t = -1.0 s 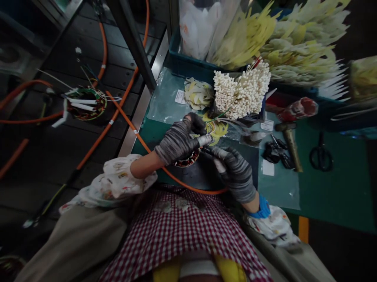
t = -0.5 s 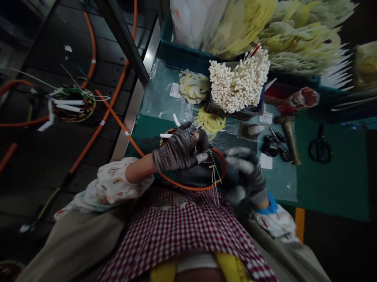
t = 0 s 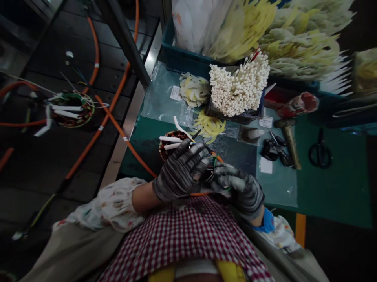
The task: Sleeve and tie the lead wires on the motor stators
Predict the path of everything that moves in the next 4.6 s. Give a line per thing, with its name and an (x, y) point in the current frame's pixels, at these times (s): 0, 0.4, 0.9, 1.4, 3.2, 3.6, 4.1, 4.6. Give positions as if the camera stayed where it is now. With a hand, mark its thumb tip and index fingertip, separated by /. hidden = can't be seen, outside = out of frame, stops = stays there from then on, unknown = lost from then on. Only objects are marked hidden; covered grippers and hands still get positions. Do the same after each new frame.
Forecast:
copper-wound stator with orange cable: (176, 147) (177, 148) (178, 148) (177, 148) (176, 148) (178, 147) (175, 156) (173, 159)
curved yellow insulation strip: hidden hidden hidden hidden (205, 162) (177, 158) hidden hidden
left hand: (208, 178)/(212, 162) (161, 129)/(182, 131) (199, 129)/(195, 124) (193, 132)/(192, 131) (178, 167)/(189, 163) (175, 147)/(175, 129) (174, 153)/(167, 139) (168, 171)/(160, 145)
right hand: (215, 183)/(213, 184) (225, 163)/(209, 157) (196, 167)/(195, 163) (193, 166)/(194, 164) (198, 162)/(203, 158) (174, 165)/(172, 157) (170, 171)/(167, 165) (167, 172)/(160, 168)

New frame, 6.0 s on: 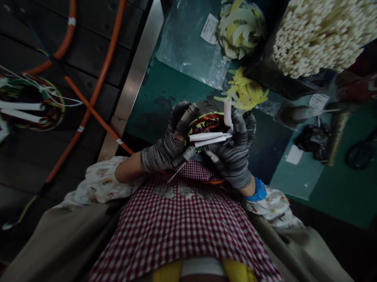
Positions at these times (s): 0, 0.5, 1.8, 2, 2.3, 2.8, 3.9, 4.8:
copper-wound stator with orange cable: (209, 133) (208, 129) (222, 126) (222, 126) (202, 113) (197, 110) (201, 110) (201, 110)
left hand: (193, 146)/(196, 110) (208, 144)/(200, 105) (209, 144)/(218, 106) (211, 144)/(219, 107) (206, 128)/(206, 80) (191, 138)/(203, 127) (205, 132)/(202, 126) (202, 133)/(206, 127)
right hand: (199, 150)/(208, 128) (213, 141)/(238, 110) (213, 145)/(216, 124) (216, 136)/(227, 109) (207, 126)/(204, 119) (316, 87)/(328, 81) unknown

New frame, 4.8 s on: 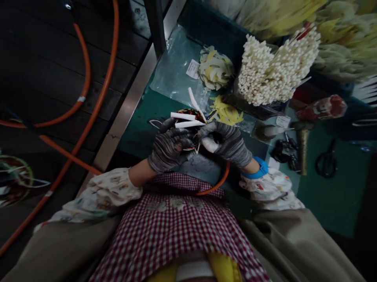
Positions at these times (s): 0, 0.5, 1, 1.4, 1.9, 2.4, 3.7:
copper-wound stator with orange cable: (188, 128) (189, 129) (187, 128) (188, 133) (185, 136) (187, 129) (186, 128)
thin white cable tie: (199, 146) (198, 140) (199, 136) (203, 134) (202, 127) (197, 117) (199, 119)
thin white cable tie: hidden hidden hidden hidden hidden (237, 159) (189, 156)
left hand: (191, 148)/(194, 143) (192, 149)/(193, 143) (191, 151)/(190, 145) (163, 146)/(183, 152) (173, 149)/(180, 151) (183, 147)/(188, 142) (184, 153)/(179, 147)
right hand: (199, 139)/(197, 136) (194, 154)/(195, 150) (201, 117)/(195, 117) (191, 126)/(183, 115) (251, 73)/(268, 54) (266, 139)/(270, 131) (185, 137)/(191, 137)

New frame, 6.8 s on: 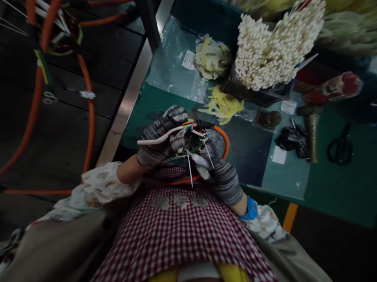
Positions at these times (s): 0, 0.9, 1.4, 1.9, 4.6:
copper-wound stator with orange cable: (190, 139) (209, 141) (216, 137) (211, 133) hidden
small white glue bottle: (200, 161) (224, 156) (235, 145) (263, 142) (275, 118)
thin white cable tie: (209, 155) hidden hidden (226, 146) hidden
thin white cable tie: (190, 170) (200, 171) (215, 166) (196, 164) hidden
left hand: (187, 140)/(190, 117) (216, 134)/(222, 117) (233, 122)/(230, 110) (225, 128)/(227, 116) unknown
right hand: (196, 164)/(195, 155) (216, 156)/(214, 152) (227, 144)/(229, 140) (260, 145)/(258, 137) (223, 130)/(219, 123)

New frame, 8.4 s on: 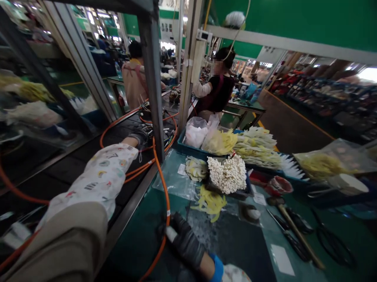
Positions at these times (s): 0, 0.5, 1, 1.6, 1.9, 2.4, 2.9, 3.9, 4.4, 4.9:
copper-wound stator with orange cable: (144, 133) (142, 143) (165, 209) (185, 231) (186, 225) (188, 227) (191, 236) (190, 228) (192, 231) (190, 226)
right hand: (162, 227)/(161, 217) (159, 235)/(159, 222) (213, 239)/(210, 219) (210, 264)/(213, 243) (208, 256)/(211, 245) (211, 278)/(206, 262) (208, 272)/(199, 256) (214, 235)/(209, 225) (208, 250)/(208, 246) (205, 252)/(201, 245)

